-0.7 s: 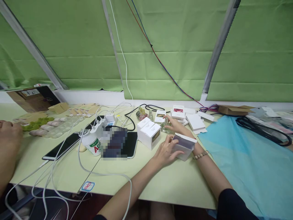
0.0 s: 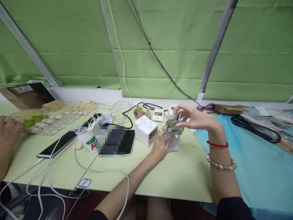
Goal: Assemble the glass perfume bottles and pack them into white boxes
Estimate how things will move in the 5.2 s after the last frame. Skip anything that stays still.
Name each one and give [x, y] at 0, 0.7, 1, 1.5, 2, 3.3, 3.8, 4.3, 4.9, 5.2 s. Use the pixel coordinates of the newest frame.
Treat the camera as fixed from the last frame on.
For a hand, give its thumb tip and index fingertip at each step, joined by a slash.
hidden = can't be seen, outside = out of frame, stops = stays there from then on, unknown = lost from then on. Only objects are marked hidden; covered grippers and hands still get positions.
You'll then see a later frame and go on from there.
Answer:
white perfume box with green flower picture: [172, 142] [171, 138] [171, 138] [172, 138] [172, 138] [170, 136] stops
round clear perfume bottle with silver cap: [174, 126] [170, 128] [168, 132] [168, 133] [168, 133] [169, 131] [170, 132] [169, 131] [170, 131] hidden
left hand: [171, 139]/[166, 132] [171, 139]/[166, 134] [170, 139]/[166, 134] [171, 140]/[167, 133] [171, 140]/[166, 133] [165, 136]/[164, 126] [165, 134]/[164, 124] [165, 133]/[165, 126] [165, 133]/[166, 126] [166, 133]/[168, 130]
right hand: [176, 126]/[175, 117] [172, 130]/[171, 126] [171, 134]/[168, 133] [172, 135]/[169, 138] [171, 134]/[168, 135] [172, 125]/[171, 127] [175, 128]/[171, 131] [178, 130]/[171, 128] [180, 131]/[180, 132] [177, 129]/[181, 131]

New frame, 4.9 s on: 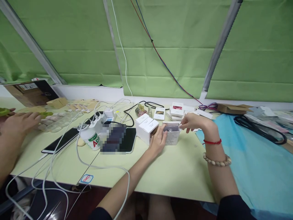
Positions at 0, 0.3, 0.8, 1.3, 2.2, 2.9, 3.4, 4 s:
left hand: [166, 132]/[167, 124] [167, 132]/[169, 128] [166, 133]/[171, 129] [165, 133]/[169, 132] [173, 138]/[170, 133] [169, 136]/[168, 129] [171, 137]/[169, 130] [171, 143]/[169, 126]
right hand: [181, 130]/[181, 131] [179, 127]/[182, 130] [174, 130]/[173, 126] [175, 129]/[171, 130] [173, 133]/[170, 129] [173, 135]/[171, 130] [170, 136]/[172, 127] [172, 140]/[171, 130]

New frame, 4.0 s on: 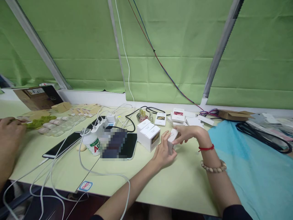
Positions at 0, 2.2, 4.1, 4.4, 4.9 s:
white perfume box with green flower picture: [172, 140] [157, 142] stops
white cardboard liner sleeve: [195, 122] [195, 122] [174, 129] [178, 141] [180, 144]
left hand: [173, 150]/[170, 132] [174, 153]/[172, 159] [170, 134]/[174, 133] [175, 134]/[177, 138] [174, 135]/[178, 134]
right hand: [173, 146]/[173, 136] [168, 152]/[167, 143] [174, 137]/[171, 132] [176, 139]/[175, 128] [184, 130]/[183, 130]

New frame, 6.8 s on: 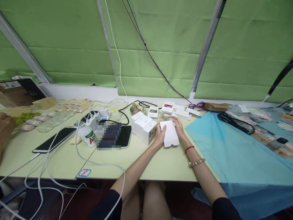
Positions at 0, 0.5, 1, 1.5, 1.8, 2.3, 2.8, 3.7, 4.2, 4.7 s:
white cardboard liner sleeve: [169, 133] [166, 126] [165, 126] [182, 118] [189, 118] [188, 114] [187, 118] [192, 116] [187, 116] [181, 117]
white perfume box with red flower picture: [168, 107] [168, 107] [168, 107] [168, 107] [168, 107] [166, 106] [172, 117] [172, 124] [169, 123] [172, 126]
left hand: [166, 126]/[164, 122] [165, 127]/[170, 125] [166, 126]/[169, 124] [168, 127]/[171, 129] [174, 129]/[173, 121] [168, 111]/[164, 107] [170, 122]/[173, 122] [172, 123]/[170, 119] [172, 125]/[169, 121] [175, 128]/[172, 122]
right hand: [173, 119]/[170, 117] [170, 125]/[168, 117] [163, 133]/[167, 114] [173, 122]/[186, 112] [183, 117]/[194, 112] [181, 115]/[194, 109] [184, 116]/[190, 114] [197, 116]/[190, 110] unknown

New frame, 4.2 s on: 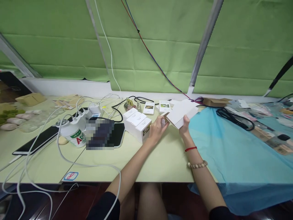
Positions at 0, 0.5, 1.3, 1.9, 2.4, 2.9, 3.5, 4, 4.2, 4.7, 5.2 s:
white cardboard liner sleeve: [183, 113] [177, 114] [174, 114] [170, 111] [169, 112] [167, 112] [166, 119] [167, 119] [167, 119] [168, 118] hidden
white perfume box with red flower picture: [165, 121] [168, 124] [166, 126] [167, 131] [165, 130] [166, 130] [166, 130] [167, 127] stops
left hand: [168, 123]/[164, 118] [171, 126]/[168, 119] [169, 124]/[166, 115] [164, 122]/[160, 113] [165, 122]/[158, 110] [164, 122]/[157, 109] [163, 119]/[156, 111] [161, 122]/[160, 116] [160, 123]/[160, 116] [163, 121]/[160, 115] [163, 121]/[163, 117]

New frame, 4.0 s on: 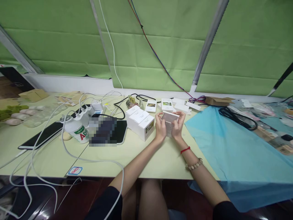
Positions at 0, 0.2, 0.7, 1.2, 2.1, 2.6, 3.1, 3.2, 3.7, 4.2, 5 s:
white perfume box with red flower picture: [169, 125] [169, 125] [170, 123] [169, 123] [170, 129] [170, 125] [174, 119] [174, 120] [177, 119] [160, 128] [171, 125]
round pink perfume bottle with gold cap: [133, 104] [133, 104] [133, 104] [133, 104] [133, 104] [133, 104] [129, 105] [129, 106] [130, 106] [160, 87] [179, 105]
left hand: [163, 120]/[163, 114] [162, 120]/[162, 114] [166, 119]/[162, 113] [166, 119]/[165, 115] [167, 122]/[166, 119] [169, 123]/[169, 117] [171, 124]/[171, 116] [171, 125]/[172, 116] [172, 125]/[174, 117] [162, 116]/[166, 126] [166, 119]/[168, 121]
right hand: [174, 122]/[177, 114] [173, 123]/[177, 114] [174, 119]/[175, 113] [184, 112]/[177, 111] [190, 111]/[188, 110] [177, 89]/[175, 89] [129, 105]/[127, 98] [129, 108]/[127, 102] [133, 110]/[131, 107] [158, 86]/[160, 80] [182, 101]/[186, 99]

